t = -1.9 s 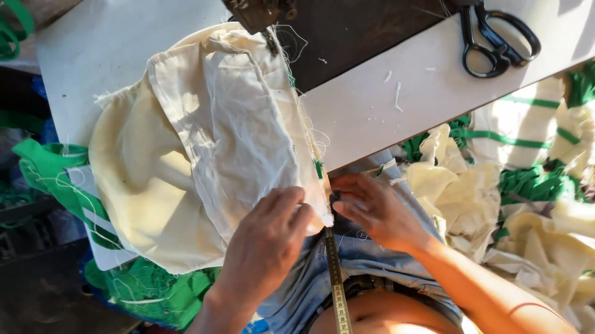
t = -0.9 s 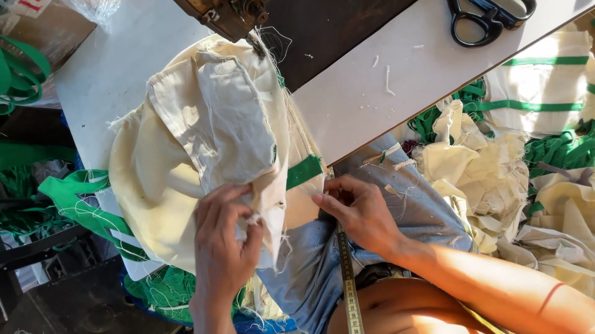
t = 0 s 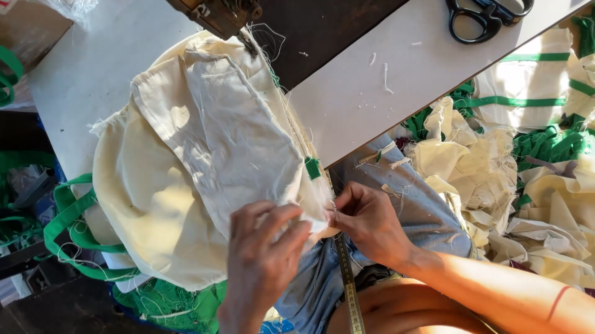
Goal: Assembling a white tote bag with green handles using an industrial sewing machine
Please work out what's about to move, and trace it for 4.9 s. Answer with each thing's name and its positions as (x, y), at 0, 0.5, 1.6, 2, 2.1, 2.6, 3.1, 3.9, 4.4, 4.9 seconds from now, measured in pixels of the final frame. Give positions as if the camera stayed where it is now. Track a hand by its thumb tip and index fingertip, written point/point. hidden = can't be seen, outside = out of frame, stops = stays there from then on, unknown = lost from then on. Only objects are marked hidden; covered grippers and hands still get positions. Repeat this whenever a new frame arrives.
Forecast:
white tote bag with green handles: (203, 162) (210, 163) (206, 167) (201, 168) (201, 173) (183, 184) (188, 171) (171, 137) (165, 132) (154, 114)
left hand: (307, 223)/(305, 224) (321, 227)/(320, 223) (323, 232)/(331, 230) (329, 237)/(328, 235) (329, 238)/(327, 236) (296, 157)/(279, 165) (289, 164)/(280, 116) (246, 103)/(259, 68) (255, 133)/(270, 102) (258, 117)/(263, 84)
right hand: (322, 212)/(332, 212) (328, 226)/(334, 204) (329, 233)/(319, 220) (330, 236)/(319, 222) (333, 238)/(319, 222) (329, 239)/(321, 230) (327, 229)/(324, 221) (326, 182)/(318, 181) (311, 182)/(303, 177) (292, 148)/(292, 150)

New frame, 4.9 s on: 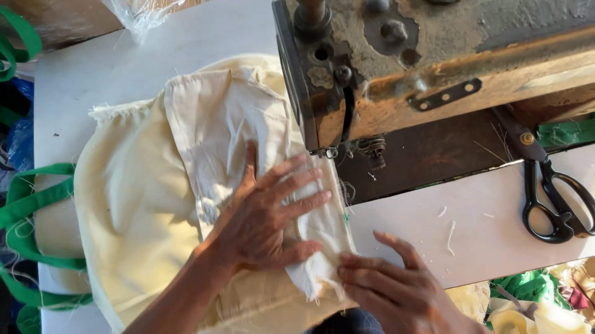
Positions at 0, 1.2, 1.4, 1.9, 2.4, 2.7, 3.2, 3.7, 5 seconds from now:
white tote bag with green handles: (200, 195) (196, 163) (193, 160) (189, 161) (198, 157) (198, 159) (192, 154) (199, 153) (181, 124)
left hand: (321, 245)/(330, 198) (321, 223)/(327, 176) (318, 217)/(325, 173) (313, 215)/(323, 176) (323, 217)/(321, 215) (317, 204)/(316, 204) (323, 207)/(319, 205) (323, 227)/(333, 225) (323, 240)/(319, 178)
right hand: (348, 292)/(344, 289) (343, 246)/(337, 237) (336, 245)/(334, 235) (335, 235)/(328, 225) (333, 204)/(330, 205) (332, 201)/(329, 203) (339, 212)/(337, 214) (350, 269)/(343, 218) (344, 238)/(329, 187)

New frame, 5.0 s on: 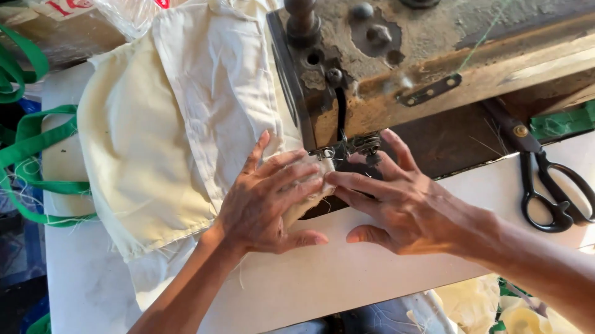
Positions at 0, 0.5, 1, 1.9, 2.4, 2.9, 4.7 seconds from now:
white tote bag with green handles: (191, 135) (192, 130) (189, 122) (186, 125) (179, 120) (182, 119) hidden
left hand: (329, 240)/(323, 182) (330, 245)/(325, 185) (326, 221)/(319, 172) (325, 208)/(317, 167) (323, 202)/(314, 164) (327, 191)/(315, 160) unknown
right hand: (349, 237)/(333, 189) (354, 236)/(336, 189) (347, 220)/(331, 173) (349, 213)/(331, 163) (519, 202)/(525, 161) (530, 202)/(533, 186) unknown

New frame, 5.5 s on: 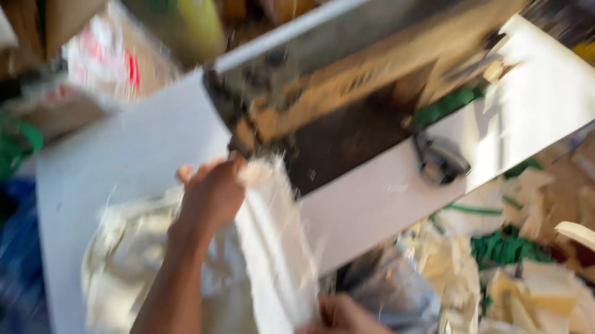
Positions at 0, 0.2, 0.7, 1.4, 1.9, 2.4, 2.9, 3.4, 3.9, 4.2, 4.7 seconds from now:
white tote bag with green handles: (218, 255) (212, 277) (219, 274) (227, 271) (233, 268) (224, 273) (227, 279) (220, 266) (229, 273) (235, 273) (236, 273)
left hand: (221, 190)/(241, 176) (259, 170)/(245, 166) (261, 173)/(255, 172) (259, 172)/(252, 172) (256, 169)/(254, 166) (260, 174)/(256, 175) (254, 190)/(264, 171) (321, 290)/(311, 262) outside/(346, 333) outside outside
right hand: (302, 331)/(297, 313) (279, 331)/(306, 332) (301, 308)/(304, 320) (313, 315)/(350, 323) outside outside outside/(337, 328) outside outside outside outside

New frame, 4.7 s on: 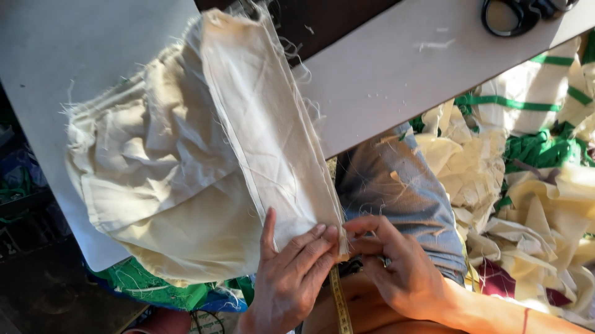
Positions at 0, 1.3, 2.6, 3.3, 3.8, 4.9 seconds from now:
white tote bag with green handles: (209, 158) (201, 160) (191, 156) (185, 136) (182, 119) (169, 95)
left hand: (341, 246)/(340, 236) (327, 254)/(324, 252) (225, 19)/(228, 34) (226, 18)/(235, 17) (205, 17)/(204, 22) (245, 51)/(248, 25)
right hand: (373, 259)/(349, 229) (322, 169)/(323, 147) (326, 163)/(312, 143) (333, 147)/(322, 146) (332, 136)/(308, 109) (301, 91)/(283, 54)

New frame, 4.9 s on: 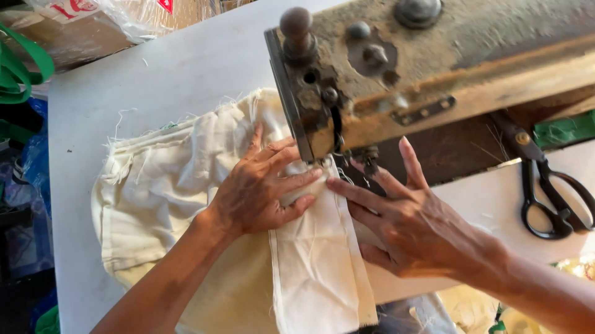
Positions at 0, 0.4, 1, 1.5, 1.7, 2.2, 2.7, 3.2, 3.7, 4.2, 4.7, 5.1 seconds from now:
white tote bag with green handles: (232, 223) (233, 234) (239, 233) (238, 226) (232, 224) (225, 219) (230, 219) (235, 225) (226, 225) (235, 221) (238, 224) (225, 228)
left hand: (312, 195)/(321, 175) (317, 220)/(327, 198) (332, 221)/(332, 201) (338, 247)/(335, 210) (331, 257)/(331, 211) (325, 254)/(328, 207) (343, 280)/(334, 230) (338, 287)/(335, 291) (347, 298)/(347, 290) (344, 294)/(344, 286) (341, 296)/(340, 291) (347, 314)/(342, 307)
right hand: (358, 244)/(348, 207) (359, 254)/(347, 213) (360, 246)/(353, 216) (358, 245)/(353, 221) (351, 252)/(345, 222) (354, 244)/(339, 208) (348, 232)/(344, 192) (371, 286)/(371, 274) (351, 276)/(346, 281) (368, 302)/(374, 297) (357, 295)/(342, 281) (352, 308)/(350, 298)

